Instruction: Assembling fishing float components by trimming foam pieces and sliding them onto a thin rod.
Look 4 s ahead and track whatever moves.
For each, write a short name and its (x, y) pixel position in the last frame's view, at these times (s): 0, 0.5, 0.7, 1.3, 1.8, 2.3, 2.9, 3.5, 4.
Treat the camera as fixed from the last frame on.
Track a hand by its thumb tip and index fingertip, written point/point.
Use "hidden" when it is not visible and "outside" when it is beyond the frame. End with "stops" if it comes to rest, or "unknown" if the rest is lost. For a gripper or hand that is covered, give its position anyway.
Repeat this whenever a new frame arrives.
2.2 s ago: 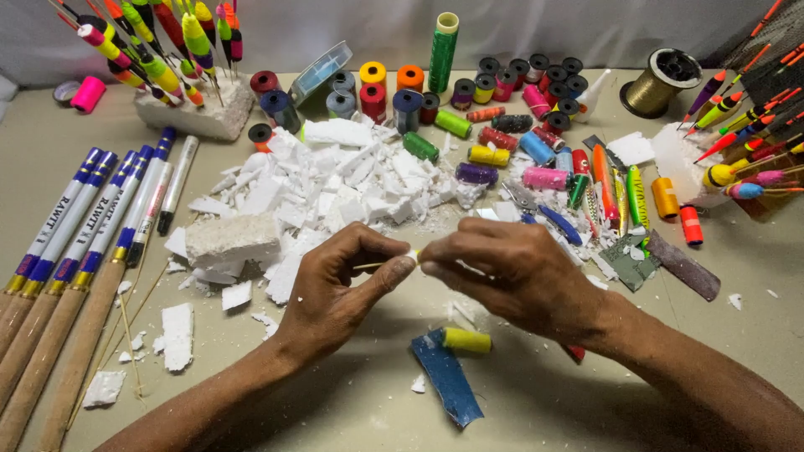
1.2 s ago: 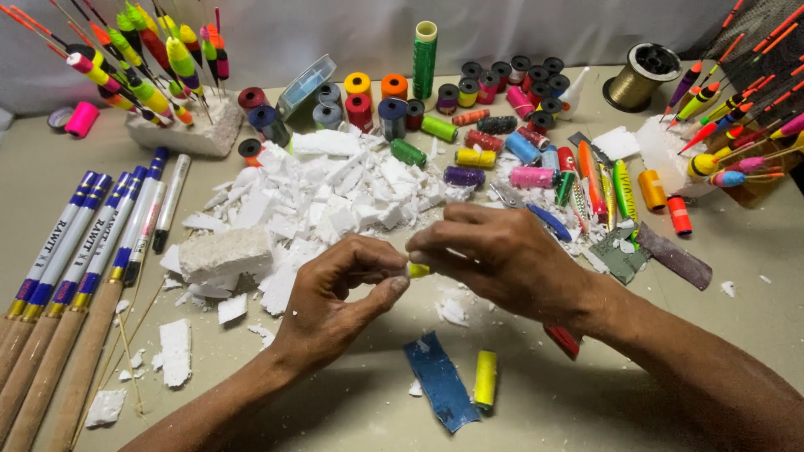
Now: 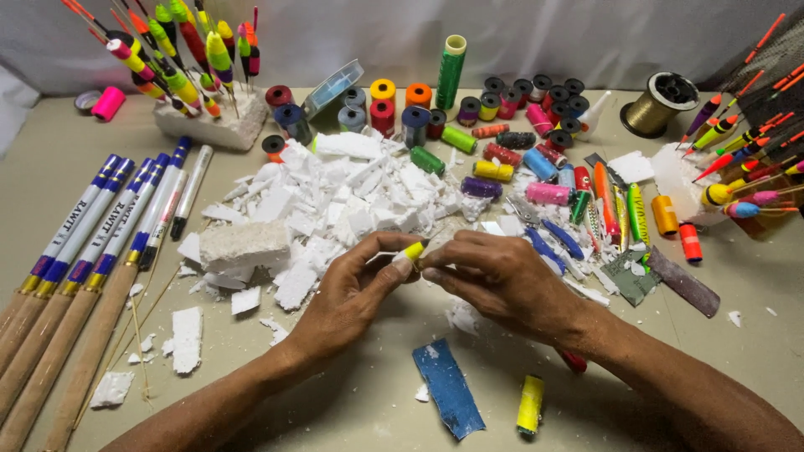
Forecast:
yellow and white foam float on a thin rod: (411, 252) (400, 233) (402, 233) (388, 221) (403, 228) (415, 240) (429, 248) (431, 243) (426, 239)
red-handled utility knife: (572, 359) (572, 359) (572, 359) (538, 288) (554, 280) (502, 302) (496, 286) (504, 269) (500, 267)
left hand: (404, 261)/(420, 239) (401, 250)/(411, 226) (405, 248)/(414, 224) (388, 235)/(396, 218) (397, 247)/(411, 223) (411, 257)/(423, 230) (421, 267)/(439, 247) (415, 262)/(436, 252) (414, 258)/(435, 245)
right hand: (429, 267)/(424, 269) (436, 254)/(429, 254) (441, 257)/(440, 259) (531, 315)/(549, 281) (565, 307)/(549, 270) (535, 319)/(517, 294) (542, 300)/(512, 276) (548, 287)/(521, 265) (545, 288)/(516, 261)

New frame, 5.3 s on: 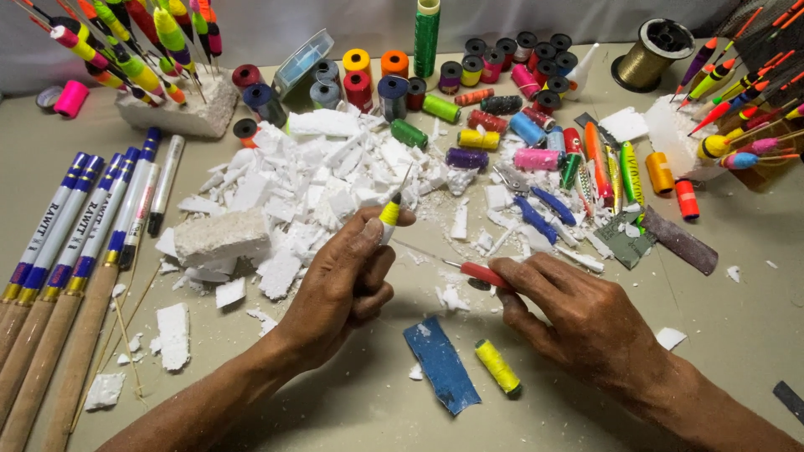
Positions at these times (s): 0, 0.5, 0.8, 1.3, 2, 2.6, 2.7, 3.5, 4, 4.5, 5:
yellow and white foam float on a thin rod: (389, 215) (392, 218) (392, 220) (440, 262) (402, 245) (385, 194) (390, 190) (295, 172) (392, 217) (405, 232) (397, 225)
red-handled utility knife: (484, 274) (484, 276) (482, 280) (472, 281) (503, 232) (551, 195) (573, 217) stops
left hand: (378, 226)/(413, 225) (381, 227)/(416, 226) (380, 230)/(416, 231) (433, 272)/(460, 276) (386, 248)/(430, 255) (368, 206)/(413, 197) (375, 207)/(417, 197) (281, 192)/(325, 177) (371, 216)/(410, 204) (388, 230)/(414, 209) (379, 220)/(410, 208)
right hand: (503, 300)/(492, 266) (501, 307)/(489, 273) (500, 308)/(486, 274) (487, 307)/(475, 272) (556, 258)/(520, 224) (530, 245)/(540, 203) (459, 349)/(467, 286) outside (450, 182)/(439, 169) (408, 248)/(397, 237) (419, 241)/(410, 240)

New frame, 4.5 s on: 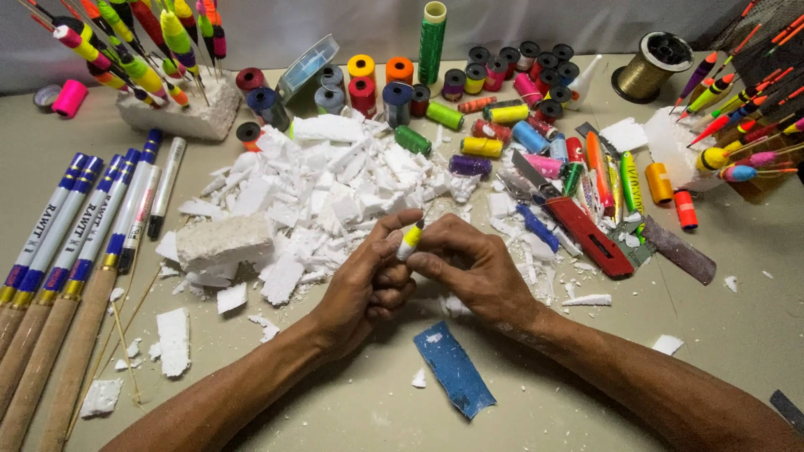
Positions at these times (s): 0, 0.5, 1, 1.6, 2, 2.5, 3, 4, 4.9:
yellow and white foam float on a thin rod: (411, 239) (402, 231) (413, 234) (401, 226) (411, 231) (405, 233) (403, 228) (398, 222) (404, 224)
left hand: (394, 236)/(419, 216) (384, 227)/(414, 215) (393, 231)/(425, 222) (385, 226)/(424, 225) (392, 231)/(430, 231) (385, 229)/(424, 231) (382, 226)/(420, 229) (379, 226)/(411, 227) (393, 233)/(411, 223)
right hand: (414, 255)/(402, 243) (425, 249)/(416, 247) (420, 245)/(413, 246) (429, 245)/(423, 250) (420, 250)/(419, 259) (426, 250)/(423, 259) (421, 249)/(414, 244) (426, 255)/(423, 254) (421, 254)/(415, 248)

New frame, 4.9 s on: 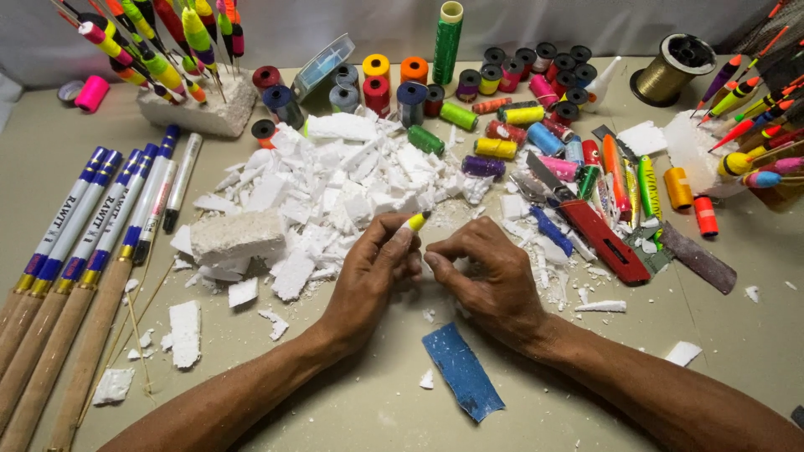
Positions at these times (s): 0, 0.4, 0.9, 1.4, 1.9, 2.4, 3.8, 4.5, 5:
yellow and white foam float on a thin rod: (415, 223) (420, 228) (424, 250) (432, 247) (431, 248) (426, 241) (421, 239) (420, 234) (417, 228)
left hand: (403, 232)/(421, 224) (417, 243)/(418, 221) (427, 258)/(431, 233) (431, 259)/(437, 234) (431, 259)/(438, 232) (423, 252)/(421, 213) (415, 245)/(428, 213) (421, 252)/(426, 218) (411, 240)/(420, 215)
right hand: (431, 255)/(424, 248) (433, 258)/(428, 253) (440, 242)/(436, 240) (443, 235)/(434, 229) (444, 234)/(436, 233) (437, 238)/(432, 232) stops

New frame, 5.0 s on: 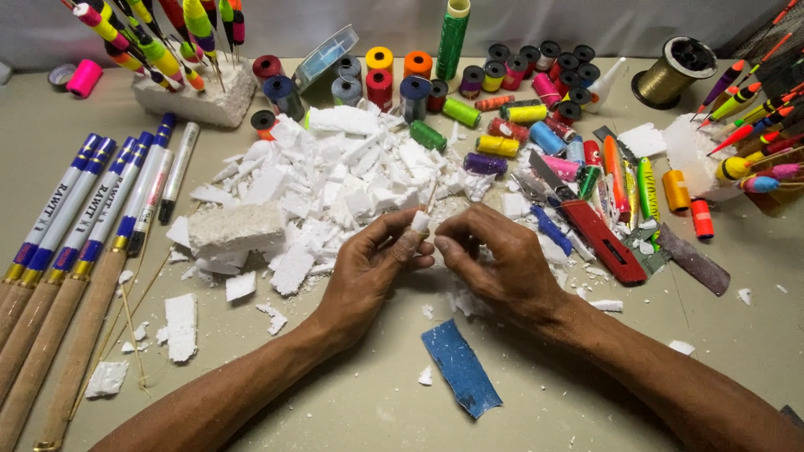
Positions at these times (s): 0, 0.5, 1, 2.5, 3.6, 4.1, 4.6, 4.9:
yellow and white foam float on a thin rod: (420, 225) (424, 228) (422, 226) (416, 226) (406, 219) (424, 233) (407, 219) (335, 219)
dark green-black thread spool: (521, 104) (521, 104) (521, 104) (521, 104) (528, 95) (522, 114) (602, 82) (568, 214)
left hand: (414, 237)/(423, 211) (420, 239)/(425, 211) (420, 235)/(427, 208) (417, 242)/(419, 220) (404, 236)/(409, 216) (421, 248)/(435, 228) (396, 240)/(420, 216) (325, 243)/(352, 212)
right hand: (438, 239)/(435, 233) (433, 247)/(432, 243) (436, 244)/(438, 239) (612, 89)/(610, 95) (523, 110)/(535, 105) (532, 145)/(507, 112) (603, 107)/(595, 77) (570, 238)/(565, 212)

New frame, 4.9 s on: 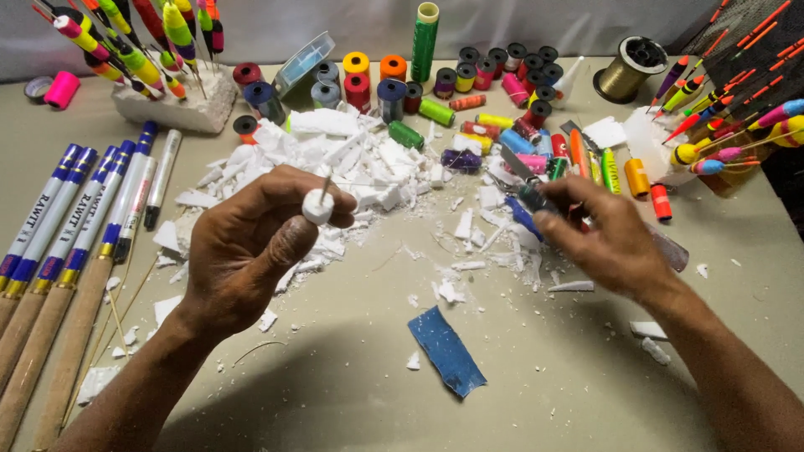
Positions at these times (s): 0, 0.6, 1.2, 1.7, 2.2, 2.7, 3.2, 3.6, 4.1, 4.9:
yellow and white foam float on a thin rod: (318, 207) (381, 254) (373, 222) (381, 229) (375, 216) (391, 204) (410, 175) (382, 149) (343, 120) (423, 185)
dark green-black thread spool: (538, 200) (449, 305) stops
left hand: (309, 229)/(333, 200) (365, 272)/(393, 252) (368, 231)/(386, 230) (375, 240)/(389, 225) (368, 231)/(377, 214) (391, 218)/(393, 202) (409, 189)/(410, 173) (376, 167)/(378, 149) (339, 139)/(336, 119) (414, 200)/(415, 179)
right hand: (541, 222)/(536, 198) (450, 281)/(432, 244) (425, 254)/(424, 257) (440, 261)/(431, 251) (437, 252)/(418, 234) (434, 247)/(418, 225) (436, 245)/(421, 222) (456, 218)/(451, 212) (485, 192)/(498, 196) (413, 279)/(403, 279)

